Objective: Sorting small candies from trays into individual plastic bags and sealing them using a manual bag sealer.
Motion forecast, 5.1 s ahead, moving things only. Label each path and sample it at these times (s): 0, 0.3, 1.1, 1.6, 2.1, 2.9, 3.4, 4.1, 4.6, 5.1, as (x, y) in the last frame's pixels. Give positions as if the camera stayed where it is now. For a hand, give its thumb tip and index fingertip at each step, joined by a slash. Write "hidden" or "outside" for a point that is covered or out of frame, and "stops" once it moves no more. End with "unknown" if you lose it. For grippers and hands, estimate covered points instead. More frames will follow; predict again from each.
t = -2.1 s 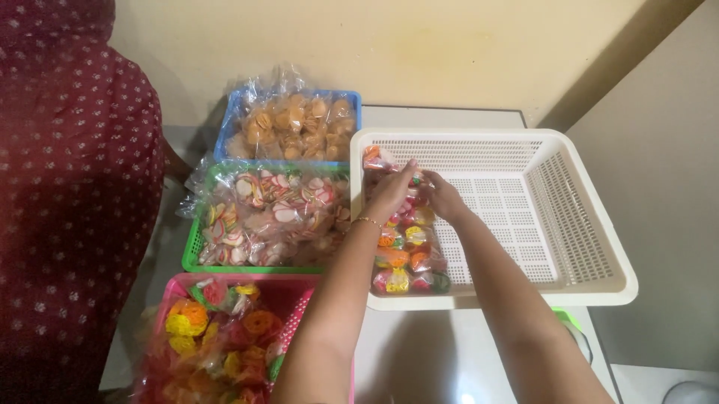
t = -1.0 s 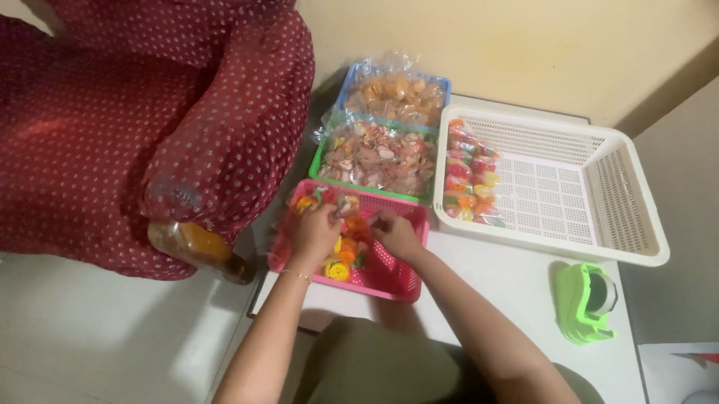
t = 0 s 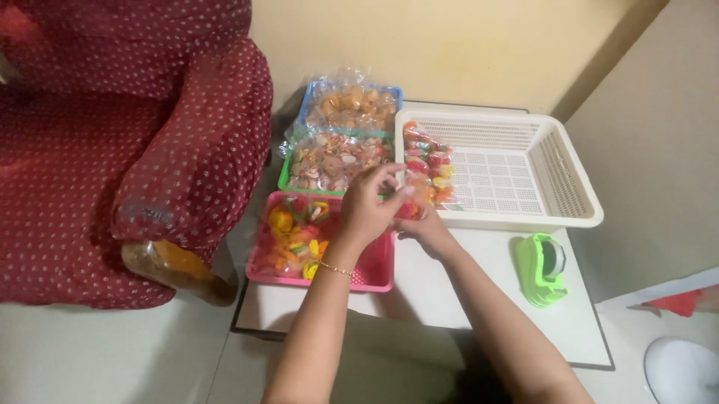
clear bag of red, orange and yellow candies: (409, 205) (432, 208) (428, 231) (431, 238) (433, 244) (427, 221) (420, 235) (423, 236) (427, 229) (430, 231)
left hand: (412, 190)/(406, 169) (437, 219)/(420, 193) (437, 237)/(426, 219) (438, 250)/(431, 226) (436, 249)/(431, 230) (436, 227)/(417, 210) (418, 212)/(416, 214) (420, 206)/(419, 205) (441, 224)/(411, 203) (430, 215)/(425, 206)
right hand: (388, 224)/(393, 207) (444, 191)/(428, 182) (469, 216)/(449, 198) (464, 221)/(450, 215) (460, 216)/(457, 218) (444, 204)/(435, 199) (432, 213)/(426, 214) (434, 214)/(431, 216) (442, 204)/(440, 205) (442, 208)/(440, 205)

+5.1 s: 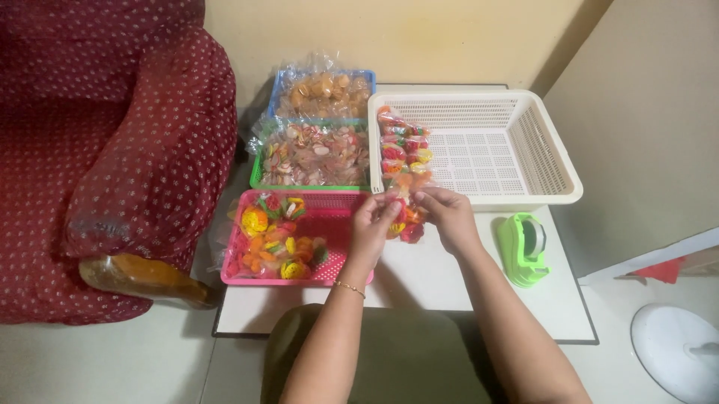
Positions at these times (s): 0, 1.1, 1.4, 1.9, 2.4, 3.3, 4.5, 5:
clear bag of red, orange and yellow candies: (406, 220) (405, 239) (405, 236) (409, 241) (412, 242) (410, 222) (408, 218) (408, 215)
left hand: (403, 204)/(398, 195) (406, 214)/(405, 209) (403, 211)/(403, 209) (414, 219)/(414, 209) (417, 218)/(410, 210) (400, 203)/(396, 204) (408, 178)/(407, 179) (409, 182)/(412, 174)
right hand: (417, 195)/(416, 193) (409, 213)/(409, 209) (422, 204)/(423, 200) (433, 211)/(425, 209) (430, 212)/(425, 215) (414, 201)/(414, 183) (410, 197)/(410, 198) (418, 195)/(417, 181)

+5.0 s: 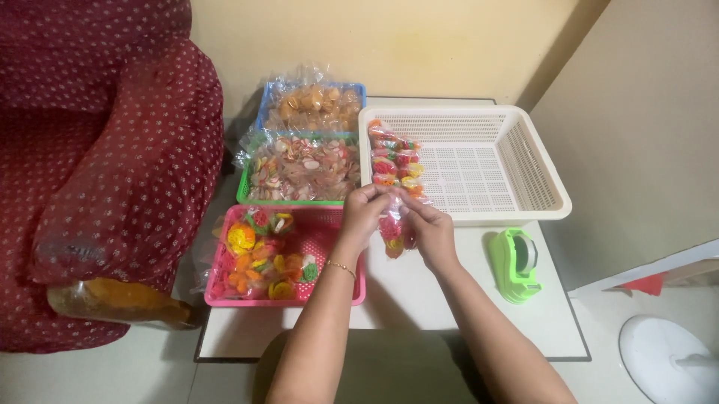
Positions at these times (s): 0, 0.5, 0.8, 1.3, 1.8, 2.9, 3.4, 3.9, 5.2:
clear bag of red, orange and yellow candies: (395, 230) (392, 227) (397, 211) (402, 194) (411, 208) (407, 215) (402, 216) (404, 210) (405, 210)
left hand: (397, 197)/(400, 189) (392, 193)/(397, 186) (400, 187)/(397, 183) (395, 179)/(396, 175) (415, 193)/(414, 188) (409, 191)/(411, 183) (403, 190)/(403, 179) (405, 190)/(401, 182) (412, 195)/(409, 188)
right hand: (406, 210)/(405, 195) (410, 215)/(398, 208) (414, 200)/(402, 189) (415, 181)/(414, 172) (413, 178)/(413, 179) (417, 192)/(414, 183) (404, 193)/(406, 194) (409, 188)/(412, 186) (417, 189)/(414, 188)

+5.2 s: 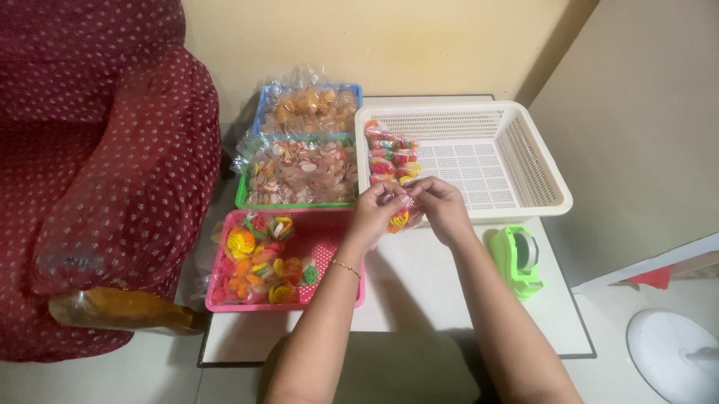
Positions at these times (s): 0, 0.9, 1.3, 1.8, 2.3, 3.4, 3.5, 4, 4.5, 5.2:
clear bag of red, orange and yellow candies: (402, 214) (396, 199) (401, 198) (406, 200) (416, 204) (408, 203) (409, 203) (409, 202) (418, 197) (426, 193)
strip of clear tape: hidden hidden hidden hidden hidden (525, 283) (524, 283) (529, 287) (456, 220) (448, 193)
left hand: (409, 199)/(406, 192) (391, 180)/(399, 171) (404, 183)/(400, 172) (404, 186)/(402, 176) (415, 192)/(413, 182) (409, 193)/(407, 182) (409, 192)/(408, 182) (408, 190)/(407, 179) (420, 192)/(415, 176) (430, 195)/(426, 179)
right hand: (413, 194)/(410, 193) (408, 191)/(408, 181) (410, 185)/(406, 181) (443, 173)/(438, 167) (542, 260)/(550, 261) (527, 285)/(531, 286) (527, 288)/(529, 288) (535, 291)/(537, 293) (461, 219)/(466, 197) (432, 193)/(450, 186)

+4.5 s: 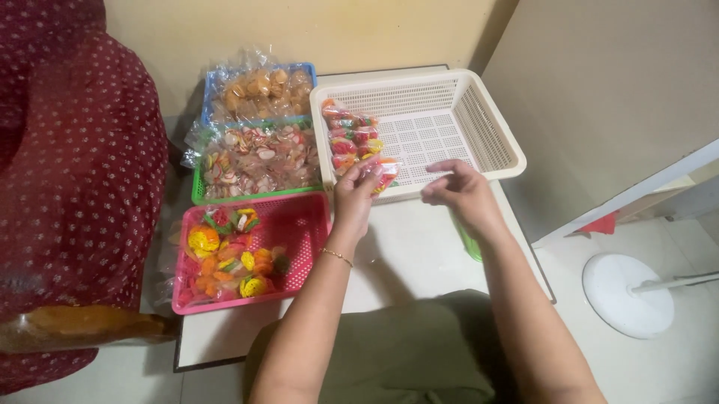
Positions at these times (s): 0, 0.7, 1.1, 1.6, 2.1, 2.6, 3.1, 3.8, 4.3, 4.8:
clear bag of red, orange and yellow candies: (381, 175) (388, 170) (385, 171) (373, 175) (379, 170) (382, 173) (388, 183) (383, 163) (345, 188) (346, 188)
strip of clear tape: (420, 194) (411, 167) (411, 165) (379, 155) hidden hidden hidden hidden hidden hidden
left hand: (382, 169)/(376, 153) (393, 172)/(387, 156) (390, 172)/(386, 155) (366, 155)/(362, 142) (380, 174)/(359, 152) (386, 178)/(375, 168) (389, 191)/(374, 172) (354, 163)/(353, 150) (337, 177)/(340, 180) (341, 197)/(337, 181)
right hand: (425, 192)/(428, 170) (394, 170)/(413, 161) (393, 164)/(409, 160) (378, 184)/(391, 167) (386, 177)/(390, 161) (391, 181)/(388, 170) (396, 192)/(399, 174) (385, 174)/(391, 151) (355, 199)/(350, 180) (362, 185)/(357, 176)

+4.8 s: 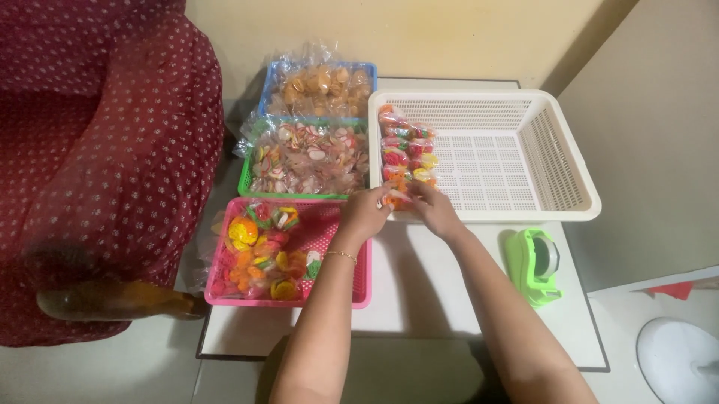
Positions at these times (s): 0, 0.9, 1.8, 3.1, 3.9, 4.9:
clear bag of yellow, green and orange candies: hidden hidden (414, 174) (427, 219) (431, 227) (432, 229)
left hand: (391, 210)/(389, 192) (386, 204)/(391, 197) (388, 202)/(397, 191) (427, 191)/(427, 185) (433, 195)/(432, 187) (433, 198)/(435, 191)
right hand: (413, 199)/(408, 188) (404, 189)/(400, 175) (423, 149)/(423, 150) (436, 189)/(437, 188) (438, 192)/(437, 189) (442, 199)/(444, 194)

